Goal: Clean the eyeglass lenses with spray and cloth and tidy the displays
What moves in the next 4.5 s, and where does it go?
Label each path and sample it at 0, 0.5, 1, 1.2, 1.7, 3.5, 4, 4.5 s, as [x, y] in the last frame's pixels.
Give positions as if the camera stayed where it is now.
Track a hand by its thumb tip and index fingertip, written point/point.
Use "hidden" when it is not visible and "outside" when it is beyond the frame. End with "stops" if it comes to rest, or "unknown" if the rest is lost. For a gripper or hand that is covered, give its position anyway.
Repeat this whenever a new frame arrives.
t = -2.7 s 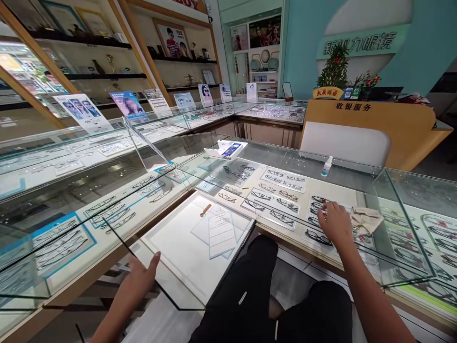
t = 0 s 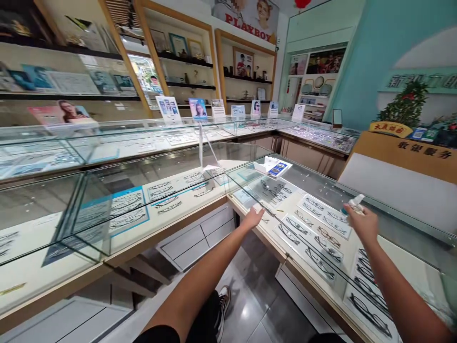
small white spray bottle: [356, 201] [204, 240] [122, 234] [74, 212] [74, 210] [85, 208] [85, 207] [88, 204]
beige cleaning cloth: [358, 210] [218, 246] [213, 226] [211, 220] [185, 176] [186, 182] stops
right hand: [345, 205]/[349, 207] [206, 250]/[206, 250] unknown

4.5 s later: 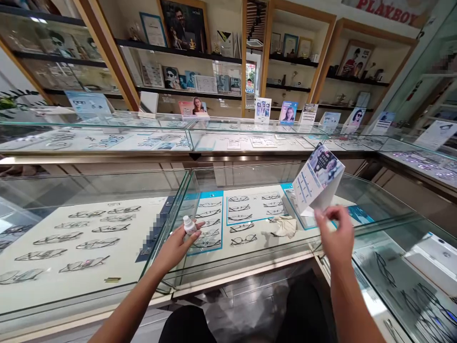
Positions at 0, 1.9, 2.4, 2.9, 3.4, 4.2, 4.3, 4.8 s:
small white spray bottle: [189, 226] [192, 219] [191, 219] stops
glass-fronted white drawer: [243, 267] [243, 267] [243, 267] [243, 267] [248, 274] [249, 310] [250, 315] [251, 325]
left hand: [199, 232]/[203, 224] [202, 227]/[203, 221] [201, 227]/[201, 221] stops

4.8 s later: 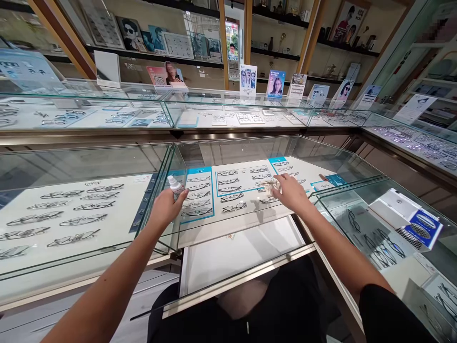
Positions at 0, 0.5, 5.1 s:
beige cleaning cloth: [270, 191] [215, 199] [215, 199]
right hand: [275, 191]/[274, 186] [231, 180]/[235, 182] unknown

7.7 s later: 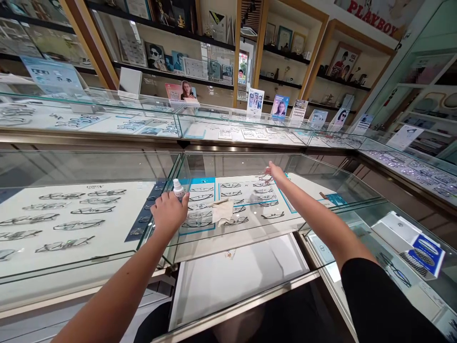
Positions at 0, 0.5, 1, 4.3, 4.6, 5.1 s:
thin metal-framed eyeglasses: hidden hidden hidden hidden [232, 227] [240, 275]

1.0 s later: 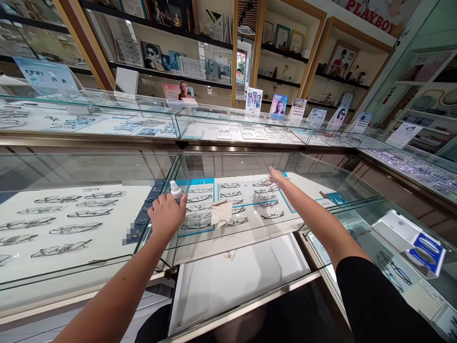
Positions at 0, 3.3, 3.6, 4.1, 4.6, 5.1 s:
thin metal-framed eyeglasses: hidden hidden [231, 229] [240, 279] [262, 176] [257, 175]

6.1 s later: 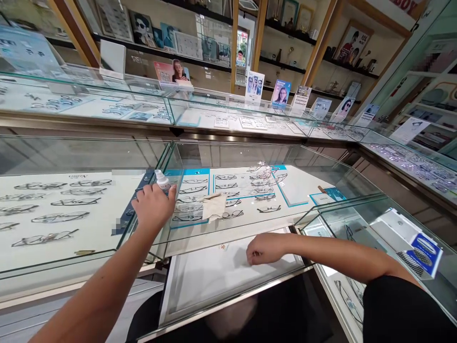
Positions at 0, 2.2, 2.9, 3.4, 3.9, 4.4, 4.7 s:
thin metal-framed eyeglasses: [260, 170] [260, 170] [260, 170] [260, 170] [260, 170] [263, 162] [266, 160]
black-framed eyeglasses: [268, 209] [257, 253] [243, 189] [240, 192] stops
right hand: [251, 257]/[251, 260] [271, 255]/[269, 252] [252, 190]/[252, 190] [249, 188]/[250, 188] [258, 179]/[248, 177] [254, 174]/[253, 172] [255, 170]/[257, 171]

